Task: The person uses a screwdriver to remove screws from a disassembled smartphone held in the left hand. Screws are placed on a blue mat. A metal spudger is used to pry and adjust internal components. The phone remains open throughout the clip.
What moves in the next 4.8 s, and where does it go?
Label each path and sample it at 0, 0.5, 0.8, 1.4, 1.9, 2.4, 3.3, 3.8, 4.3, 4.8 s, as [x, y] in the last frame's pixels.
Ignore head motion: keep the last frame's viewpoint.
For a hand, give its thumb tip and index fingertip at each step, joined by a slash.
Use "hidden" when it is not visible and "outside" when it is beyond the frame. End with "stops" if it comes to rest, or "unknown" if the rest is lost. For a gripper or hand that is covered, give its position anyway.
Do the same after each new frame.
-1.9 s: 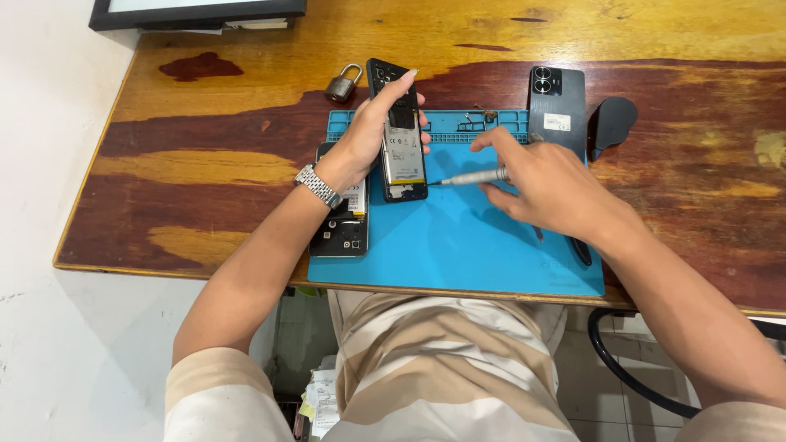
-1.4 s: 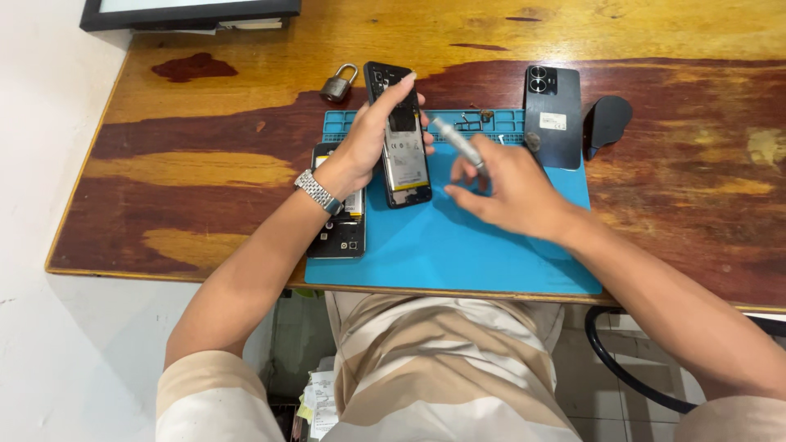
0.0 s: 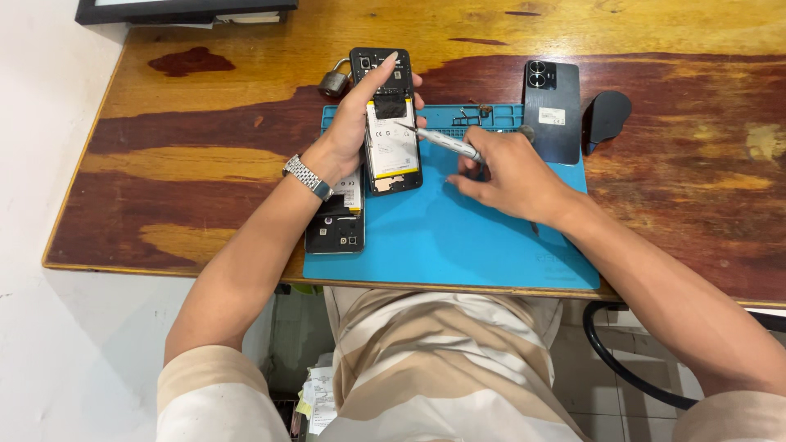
opened black smartphone with exposed white battery: [388, 122] [389, 98] [395, 98] [404, 95] [377, 120] [369, 130] stops
silver precision screwdriver: [447, 142] [495, 158] [496, 164] [506, 157] [450, 166] [441, 168] stops
left hand: [391, 53]/[425, 81] [384, 22]/[429, 39] [390, 27]/[432, 40] [403, 26]/[434, 40] [380, 75]/[397, 80] [372, 90]/[387, 93] [372, 91]/[387, 93] [373, 88]/[384, 97] stops
right hand: [453, 183]/[477, 168] [495, 170]/[499, 158] [491, 175]/[495, 166] [499, 168]/[506, 160] [442, 180]/[448, 163] [436, 175]/[447, 146] [433, 183]/[441, 174] [442, 183]/[433, 159] [439, 188]/[438, 140] [438, 182]/[443, 171]

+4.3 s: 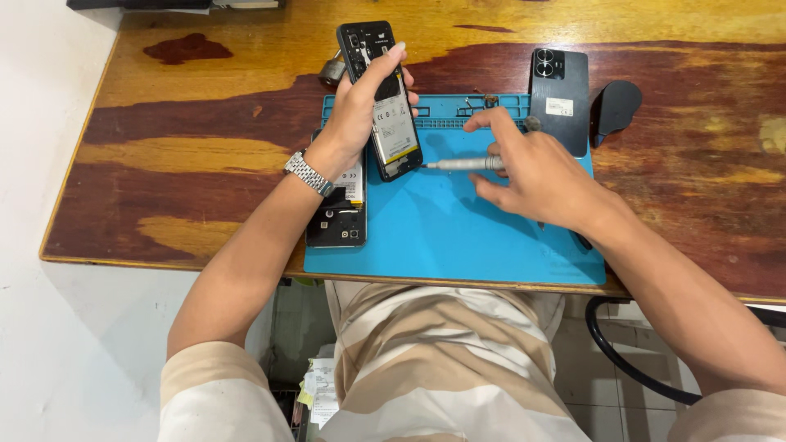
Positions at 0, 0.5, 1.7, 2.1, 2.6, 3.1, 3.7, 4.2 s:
opened black smartphone with exposed white battery: [383, 103] [385, 104] [386, 98] [387, 99] [387, 99] [390, 96] [387, 91] [390, 88]
left hand: [395, 52]/[405, 66] [397, 52]/[405, 69] [397, 40]/[408, 60] [398, 40]/[409, 64] [399, 41]/[410, 69] [403, 39]/[413, 63] [398, 34]/[407, 57] [403, 30]/[412, 55]
right hand: [470, 183]/[473, 122] [470, 175]/[475, 161] [456, 181]/[472, 138] [464, 195]/[477, 132] [463, 182]/[467, 163] [457, 187]/[461, 171] [453, 203]/[468, 136] [458, 214]/[471, 135]

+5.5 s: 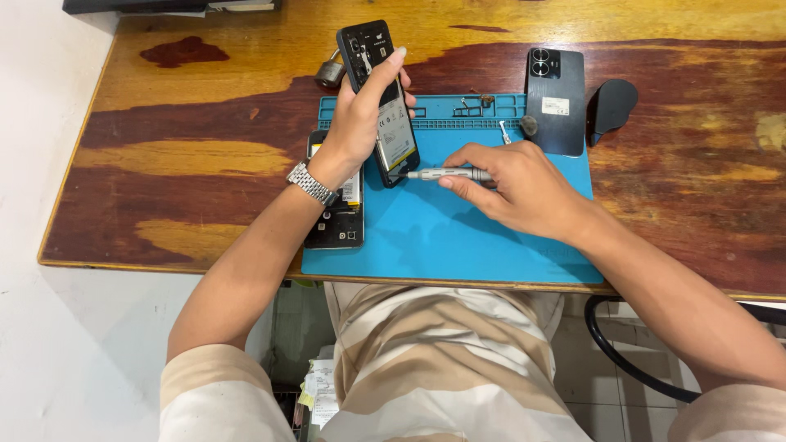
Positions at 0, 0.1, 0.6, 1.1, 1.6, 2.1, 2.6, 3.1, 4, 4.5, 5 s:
opened black smartphone with exposed white battery: [383, 106] [384, 105] [383, 105] [385, 102] [379, 107] [381, 107] [393, 102] [409, 71] [421, 88] [418, 92] [427, 94]
silver precision screwdriver: [448, 174] [449, 174] [444, 177] [448, 177] [443, 176] [451, 163] [453, 117] [475, 84] [499, 119] [482, 138] [461, 153]
left hand: [395, 57]/[404, 77] [395, 57]/[404, 78] [394, 57]/[402, 73] [397, 56]/[408, 56] [390, 61]/[400, 69] [393, 65]/[404, 65] [390, 49]/[393, 54] [422, 3]/[405, 15] [414, 6]/[428, 30] [409, 15]/[419, 33] [406, 29]/[431, 27]
right hand: [446, 185]/[450, 172] [444, 185]/[450, 173] [440, 191]/[450, 172] [456, 191]/[449, 135] [443, 195]/[445, 141] [456, 181]/[470, 167] [429, 176]/[454, 152] [449, 172]/[482, 132] [489, 170]/[512, 151] [460, 193]/[504, 170] [461, 212]/[485, 180]

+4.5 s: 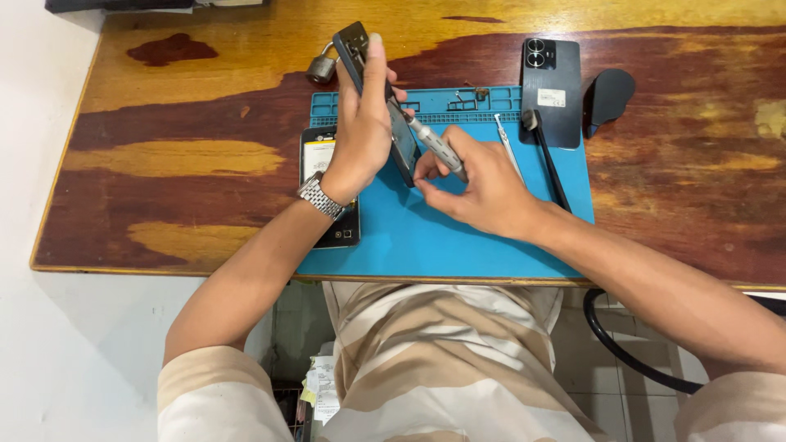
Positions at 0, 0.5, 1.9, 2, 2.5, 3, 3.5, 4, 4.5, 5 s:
silver precision screwdriver: [434, 144] [420, 155] [464, 132] [461, 135] [459, 153] [462, 159] stops
left hand: [373, 51]/[386, 59] [370, 64]/[394, 56] [344, 51]/[400, 55] [344, 47]/[400, 56] [348, 53]/[399, 57] [351, 56]/[398, 57] [349, 60]/[399, 59] [347, 59]/[397, 59] [353, 59]/[400, 59] [357, 55]/[396, 64]
right hand: [419, 187]/[450, 168] [422, 202]/[438, 176] [461, 144]/[467, 132] [456, 148]/[466, 135] [454, 166]/[469, 155] [454, 173]/[467, 162] [452, 174]/[468, 162] [451, 174]/[465, 163] [450, 174]/[469, 161] [453, 178]/[462, 146]

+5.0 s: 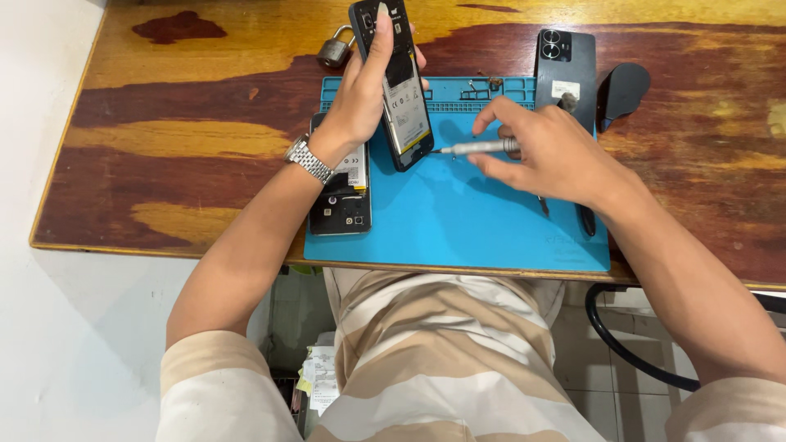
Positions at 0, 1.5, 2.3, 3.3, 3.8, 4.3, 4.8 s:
opened black smartphone with exposed white battery: [398, 86] [401, 87] [404, 90] [410, 132] [410, 137] [410, 149] [408, 152]
silver precision screwdriver: [479, 147] [487, 121] [480, 129] [510, 104] [502, 115] stops
left hand: [377, 24]/[415, 40] [382, 28]/[429, 34] [404, 54]/[433, 29] [412, 40]/[467, 71] [434, 68]/[435, 99] [437, 165]/[431, 74] [438, 182]/[417, 74]
right hand: [471, 164]/[481, 130] [488, 134]/[498, 117] [477, 139]/[489, 133] [499, 111]/[511, 108] [493, 122]/[505, 117] [498, 128]/[505, 115] [490, 130]/[496, 116]

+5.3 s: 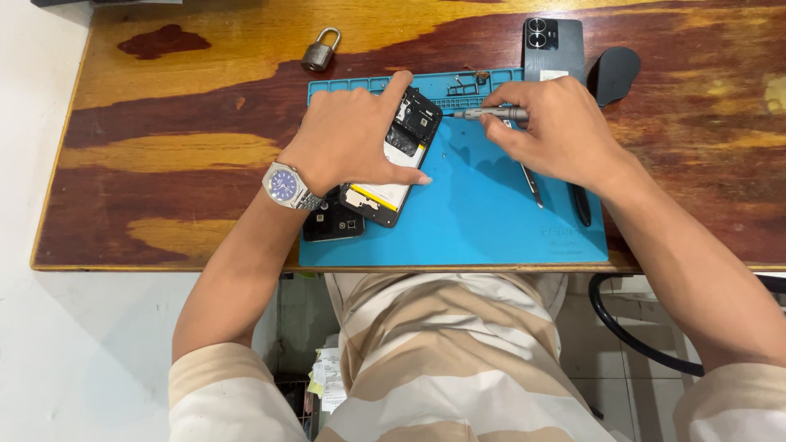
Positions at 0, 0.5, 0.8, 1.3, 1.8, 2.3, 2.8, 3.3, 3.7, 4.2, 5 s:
opened black smartphone with exposed white battery: [393, 157] [400, 154] [399, 153] [413, 154] stops
left hand: [424, 185]/[401, 72] [429, 128]/[411, 73] [427, 111]/[433, 111] [433, 125]/[439, 101] [429, 120]/[439, 95] [427, 119]/[428, 100] [430, 115]/[425, 106] stops
right hand: [488, 122]/[487, 108] [485, 106]/[497, 107] [482, 119]/[488, 109] [500, 136]/[503, 95] [494, 121]/[508, 94] [492, 115]/[505, 108] stops

